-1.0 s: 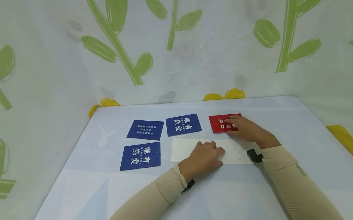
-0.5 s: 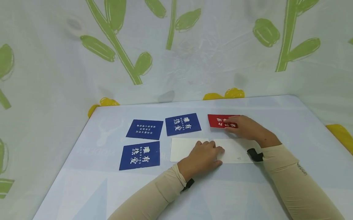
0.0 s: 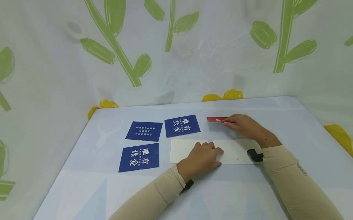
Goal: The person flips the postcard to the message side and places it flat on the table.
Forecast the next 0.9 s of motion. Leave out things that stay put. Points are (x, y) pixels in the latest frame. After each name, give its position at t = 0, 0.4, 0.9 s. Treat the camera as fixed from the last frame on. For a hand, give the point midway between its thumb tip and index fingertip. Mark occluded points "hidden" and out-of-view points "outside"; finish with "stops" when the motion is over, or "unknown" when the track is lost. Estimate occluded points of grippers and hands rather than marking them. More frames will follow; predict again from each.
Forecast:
left hand: (221, 159) (222, 158) (214, 129)

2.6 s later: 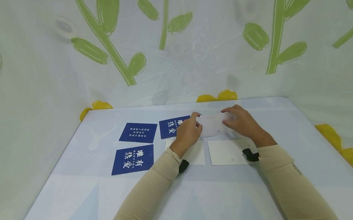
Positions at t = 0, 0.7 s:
left hand: (201, 119) (205, 126)
right hand: (222, 117) (222, 125)

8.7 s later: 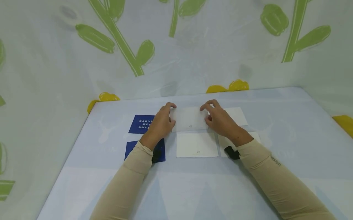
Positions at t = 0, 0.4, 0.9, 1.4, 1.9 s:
left hand: (175, 114) (176, 118) (177, 122) (177, 120) (148, 151)
right hand: (203, 115) (198, 121) (197, 129) (197, 131) (186, 134)

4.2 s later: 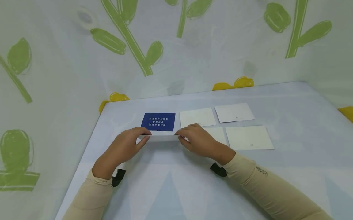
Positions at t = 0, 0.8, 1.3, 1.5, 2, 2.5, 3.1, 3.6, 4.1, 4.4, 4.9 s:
blue postcard with large white characters: (162, 134) (163, 143) (163, 144) (164, 145) stops
left hand: (148, 139) (152, 137) (153, 139) (154, 141) (155, 144) (156, 145) (154, 131) (160, 125) (160, 127) stops
right hand: (176, 138) (176, 134) (177, 140) (175, 147) (175, 156) (175, 155) (175, 156) (175, 156) (175, 156) (176, 156) (173, 146)

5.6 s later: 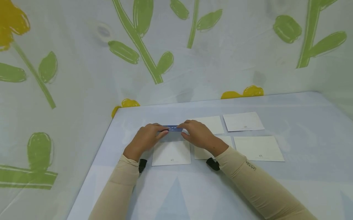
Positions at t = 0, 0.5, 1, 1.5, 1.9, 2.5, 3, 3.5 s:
left hand: (167, 132) (163, 129) (154, 126) (155, 121) (155, 121) (154, 120) (155, 122) (155, 125)
right hand: (178, 132) (180, 132) (180, 130) (181, 127) (182, 126) (181, 122) (180, 125) (180, 135)

